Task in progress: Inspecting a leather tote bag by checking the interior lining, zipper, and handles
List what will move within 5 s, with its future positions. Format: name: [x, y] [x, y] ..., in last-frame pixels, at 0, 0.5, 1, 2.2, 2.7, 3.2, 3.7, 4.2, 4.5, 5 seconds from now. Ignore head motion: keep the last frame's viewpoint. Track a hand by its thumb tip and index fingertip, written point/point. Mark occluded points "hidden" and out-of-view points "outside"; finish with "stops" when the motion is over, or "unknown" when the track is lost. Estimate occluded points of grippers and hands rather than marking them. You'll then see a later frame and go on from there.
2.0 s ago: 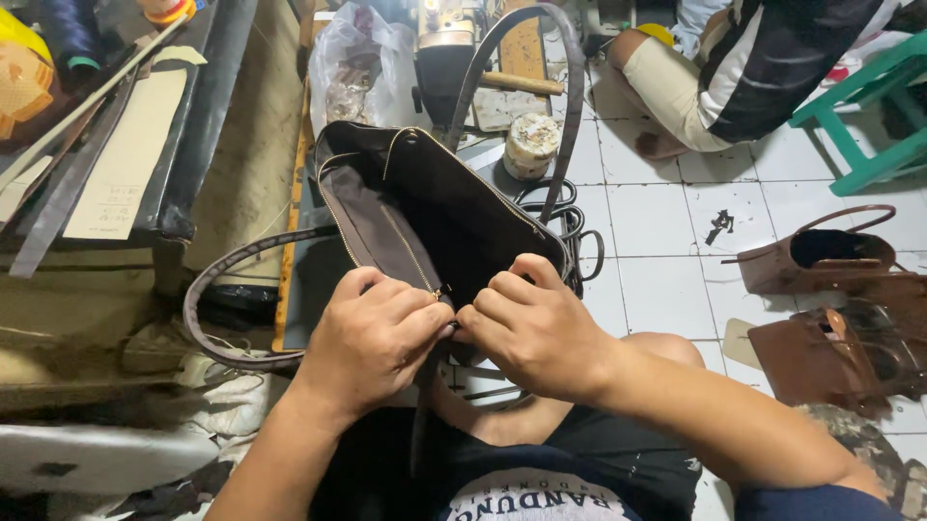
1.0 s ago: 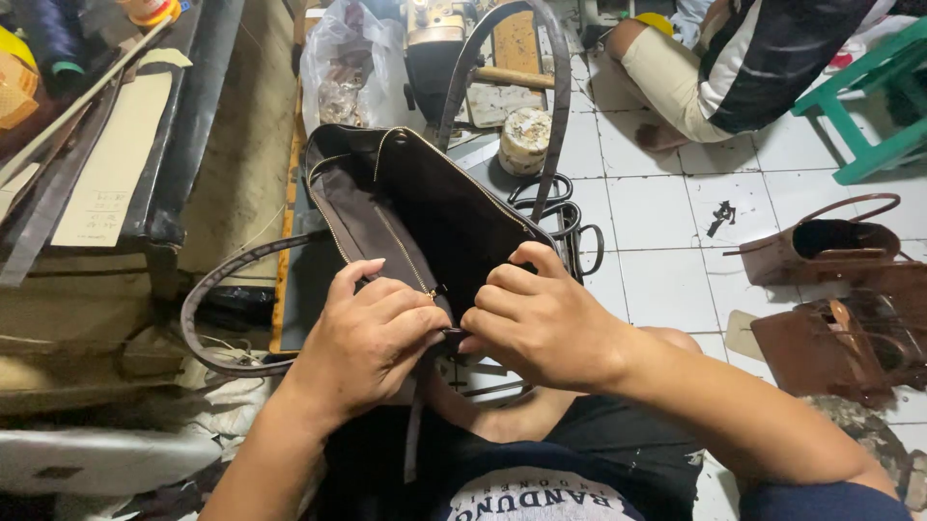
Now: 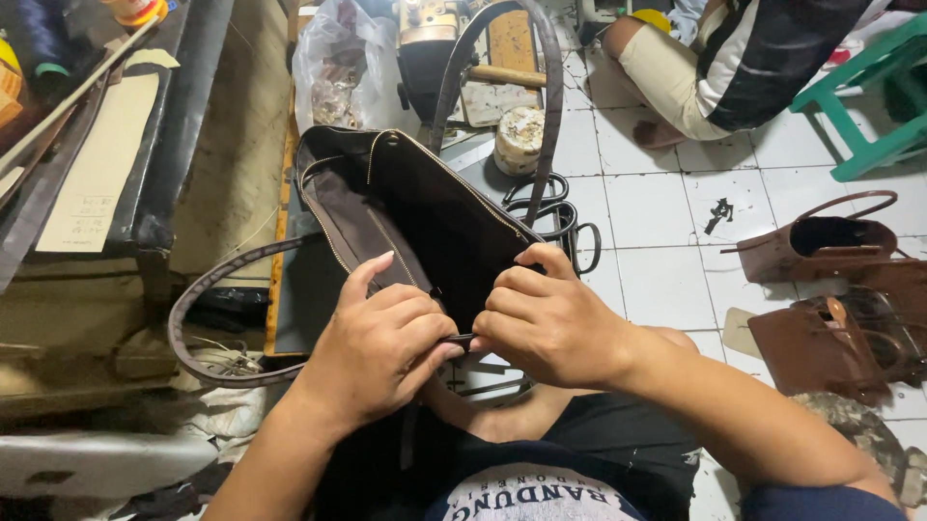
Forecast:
dark brown leather tote bag: [423, 237] [421, 237] [423, 239] [422, 239] [414, 242] [407, 238] [405, 231] [409, 224] [402, 223] [411, 227]
left hand: [456, 343]/[447, 336] [456, 344]/[451, 337] [453, 344]/[448, 337] [454, 341]/[461, 329] [434, 346]/[431, 334] [462, 340]/[451, 332] [493, 328]/[484, 320] [484, 323]/[482, 313] [499, 315]/[487, 303] [477, 318]/[474, 310]
right hand: [468, 335]/[486, 329] [467, 337]/[485, 331] [467, 336]/[485, 330] [481, 329]/[494, 322] [484, 336]/[507, 323] [501, 346]/[502, 286] [525, 314]/[501, 284] [513, 295]/[512, 291] stops

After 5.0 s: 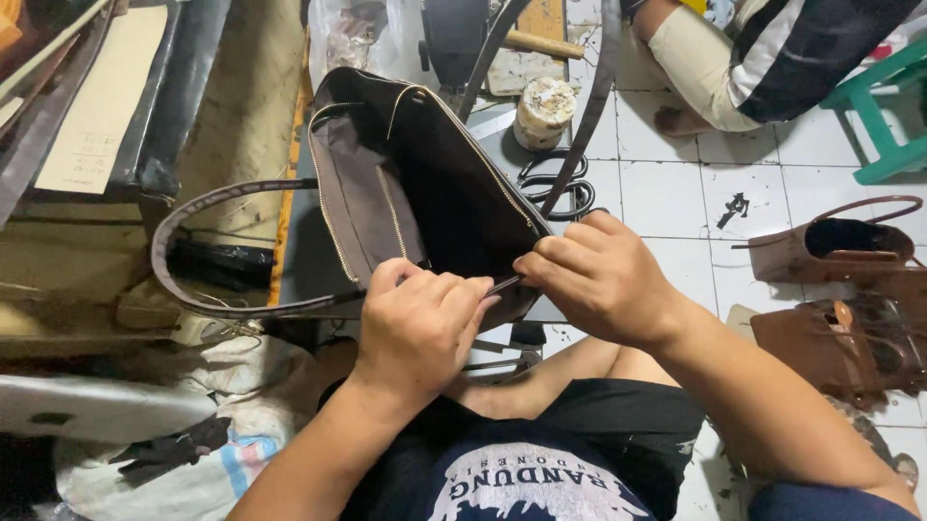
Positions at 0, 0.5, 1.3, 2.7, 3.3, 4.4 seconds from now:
dark brown leather tote bag: [426, 191] [428, 194] [428, 206] [433, 221] [436, 224] [438, 228]
left hand: [488, 292]/[485, 284] [461, 304]/[456, 290] [345, 321]/[336, 306] [442, 329]/[442, 320] [439, 334]/[440, 320] [355, 358]/[330, 338]
right hand: [520, 271]/[522, 269] [526, 266]/[528, 268] [598, 199]/[596, 163] [451, 323]/[463, 323] [486, 319]/[494, 312] [596, 168]/[627, 108]

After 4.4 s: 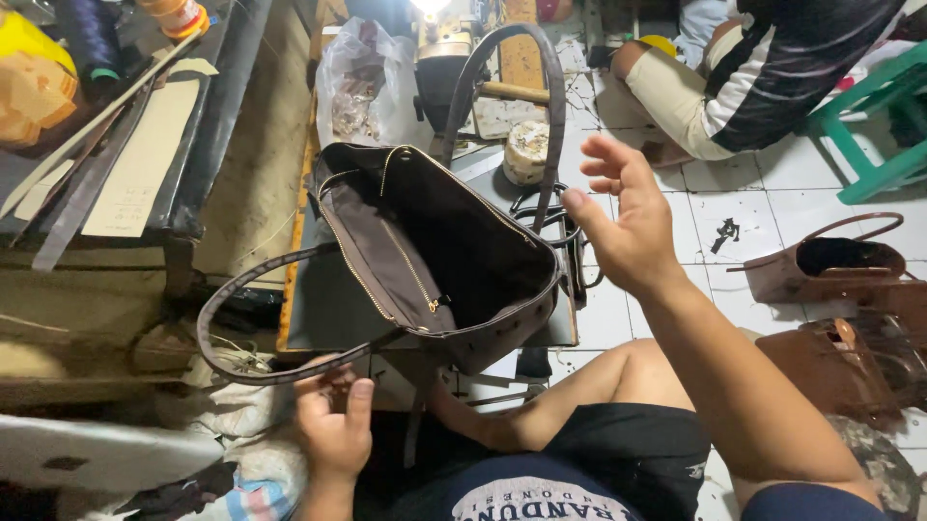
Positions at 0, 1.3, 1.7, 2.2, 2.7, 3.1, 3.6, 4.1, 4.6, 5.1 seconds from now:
dark brown leather tote bag: [435, 253] [438, 246] [437, 249] [436, 246] [430, 254] [402, 262] [393, 261] [403, 265] [412, 274] [411, 285]
left hand: [361, 383]/[337, 364] [360, 340]/[328, 299] [375, 351]/[337, 337] [517, 388]/[508, 363] [526, 346]/[528, 326] [415, 367]/[418, 352] [489, 377]/[473, 361] [482, 374]/[475, 371] [464, 401]/[452, 399] [464, 420]/[453, 416]
right hand: [571, 193]/[594, 141] [565, 188]/[563, 151] [551, 303]/[545, 277] [555, 294]/[550, 254] [540, 181]/[548, 119] [519, 261]/[514, 220] [495, 268]/[493, 233] [487, 318]/[478, 296] [495, 357]/[490, 337] [483, 393]/[455, 364]

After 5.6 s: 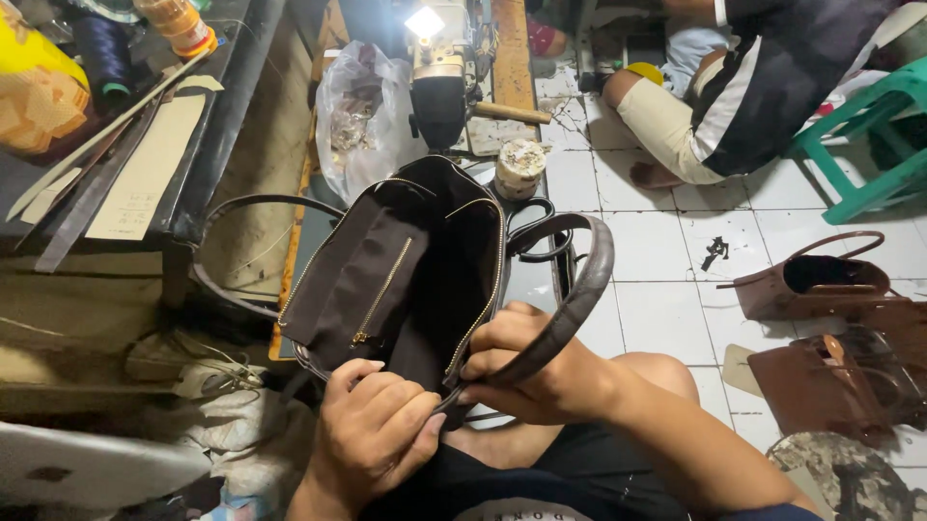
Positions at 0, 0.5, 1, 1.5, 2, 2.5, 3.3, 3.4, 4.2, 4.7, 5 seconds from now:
left hand: [437, 414]/[434, 403] [430, 420]/[417, 414] [424, 421]/[418, 416] [411, 420]/[410, 414] [418, 421]/[413, 421] [401, 422]/[407, 410] [405, 423]/[412, 415] [410, 421]/[413, 417] [449, 416]/[441, 410] [452, 414]/[438, 413] [453, 418]/[437, 419]
right hand: [460, 394]/[467, 378] [458, 403]/[464, 379] [454, 402]/[460, 377] [439, 400]/[445, 375] [444, 402]/[452, 375] [447, 395]/[454, 369] [454, 394]/[457, 368] [459, 393]/[459, 367] [468, 391]/[466, 363] stops

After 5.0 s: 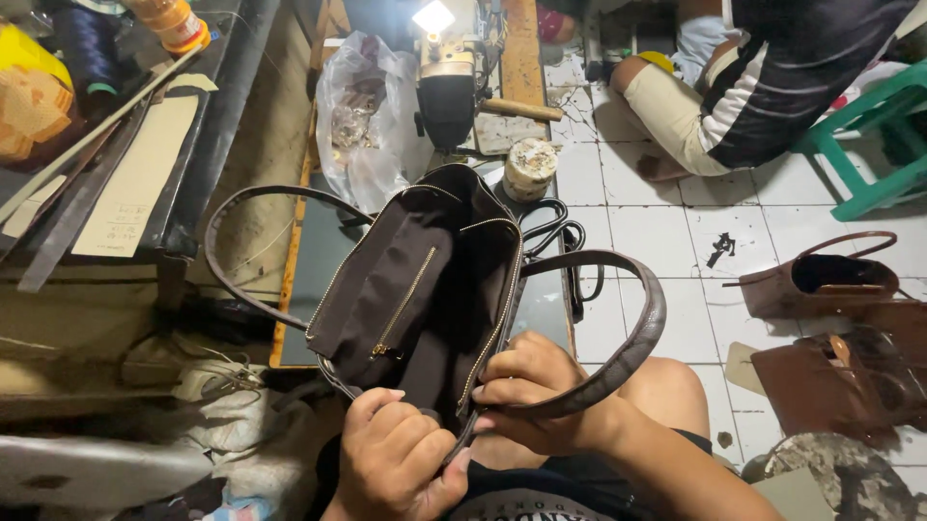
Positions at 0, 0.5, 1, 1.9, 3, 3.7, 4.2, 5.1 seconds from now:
dark brown leather tote bag: [420, 292] [419, 293] [418, 292] [407, 310] [424, 274] [418, 288] stops
left hand: [461, 450]/[445, 448] [466, 450]/[442, 444] [454, 447]/[440, 441] [443, 460]/[424, 444] [425, 408]/[424, 390] [440, 412]/[437, 409] [436, 418]/[434, 405] [412, 411]/[415, 403]
right hand: [479, 426]/[477, 395] [476, 424]/[476, 394] [476, 421]/[476, 391] [473, 419]/[452, 405] [509, 430]/[500, 412] [474, 410]/[458, 393] [455, 416]/[456, 404] [447, 414]/[445, 409]

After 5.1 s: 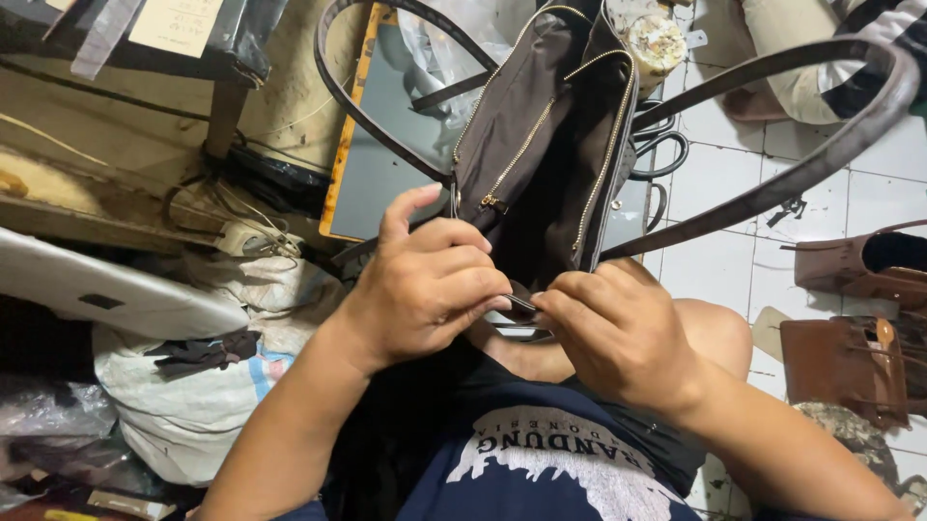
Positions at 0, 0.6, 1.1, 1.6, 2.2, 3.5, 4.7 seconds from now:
dark brown leather tote bag: [542, 159] [544, 151] [538, 162] [532, 159] [545, 173] [579, 180] [587, 158]
left hand: [510, 297]/[507, 291] [490, 274]/[491, 266] [481, 248]/[475, 243] [361, 192]/[377, 208] [394, 124]/[405, 93] [448, 172]/[445, 120] [518, 267]/[481, 188]
right hand: [544, 309]/[540, 303] [547, 313]/[550, 300] [560, 309]/[560, 296] [563, 323]/[571, 286] [780, 170]/[815, 45] [781, 28]/[766, 46] [654, 316]/[661, 284]

